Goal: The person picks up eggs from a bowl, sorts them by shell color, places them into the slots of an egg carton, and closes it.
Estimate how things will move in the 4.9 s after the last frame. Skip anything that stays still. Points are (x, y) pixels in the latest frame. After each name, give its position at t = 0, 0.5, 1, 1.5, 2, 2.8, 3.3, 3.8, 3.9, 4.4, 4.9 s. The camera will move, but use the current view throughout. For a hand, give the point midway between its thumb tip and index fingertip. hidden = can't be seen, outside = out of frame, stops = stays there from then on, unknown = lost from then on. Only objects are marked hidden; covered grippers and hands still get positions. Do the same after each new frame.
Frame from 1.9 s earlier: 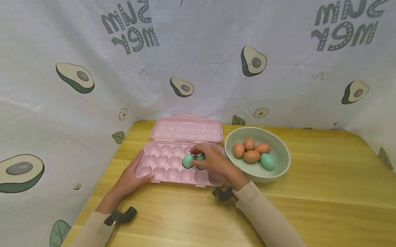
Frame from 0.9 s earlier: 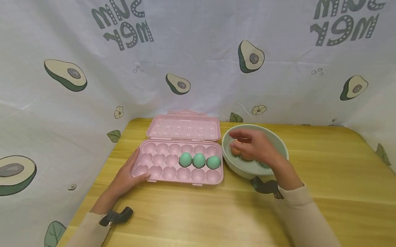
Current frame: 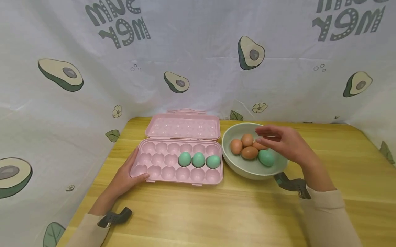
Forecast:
green egg: (267, 158) (267, 158) (267, 158) (267, 158) (266, 160) (264, 164) (264, 164) (264, 164) (264, 164) (264, 163) (258, 161)
right hand: (265, 137) (269, 143) (273, 149) (272, 152) (269, 156) (266, 164) (265, 166) (266, 167) (266, 167) (266, 164) (260, 161)

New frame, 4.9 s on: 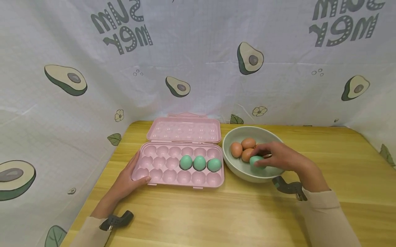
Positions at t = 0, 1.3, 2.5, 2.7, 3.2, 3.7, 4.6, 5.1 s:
green egg: (258, 163) (237, 152) (200, 146) (195, 145) (185, 147) (183, 147) (176, 155) (175, 159)
right hand: (260, 163) (243, 149) (206, 144) (201, 142) (190, 143) (189, 144) (180, 155) (179, 159)

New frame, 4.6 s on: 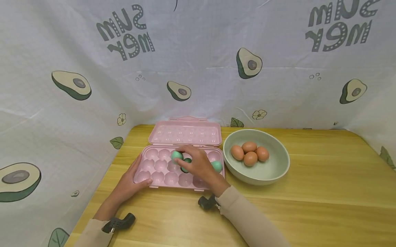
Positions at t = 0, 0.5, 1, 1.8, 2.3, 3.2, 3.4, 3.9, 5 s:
green egg: (177, 157) (176, 161) (175, 163) stops
right hand: (181, 157) (181, 161) (180, 161) (181, 159) (184, 156) (204, 141) (211, 142) (226, 142) (245, 141)

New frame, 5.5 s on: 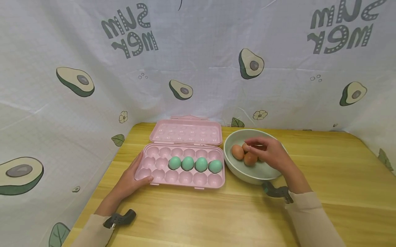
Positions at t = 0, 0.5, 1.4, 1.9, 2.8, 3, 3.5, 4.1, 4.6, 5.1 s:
right hand: (254, 147) (256, 151) (256, 155) (256, 157) (255, 161) (255, 161) (255, 160) (255, 158) (254, 157) (252, 156)

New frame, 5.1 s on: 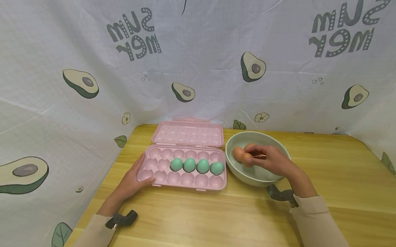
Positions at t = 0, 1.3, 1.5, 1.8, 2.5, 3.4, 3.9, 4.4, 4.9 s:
brown egg: (248, 159) (244, 157) (243, 157) (239, 156) (232, 157) (222, 165) (219, 172) (219, 175) (218, 177)
right hand: (253, 158) (252, 154) (250, 154) (249, 154) (241, 156) (229, 166) (227, 173) (226, 176) (226, 177)

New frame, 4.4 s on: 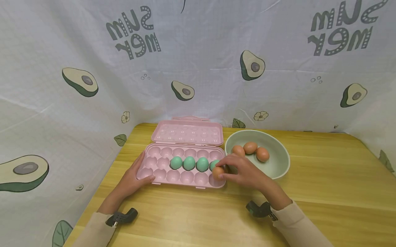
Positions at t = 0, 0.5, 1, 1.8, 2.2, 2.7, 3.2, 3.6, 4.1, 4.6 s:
right hand: (226, 174) (226, 175) (225, 177) (226, 176) (226, 176) (228, 168) (233, 158) (236, 147) (243, 142) (247, 142)

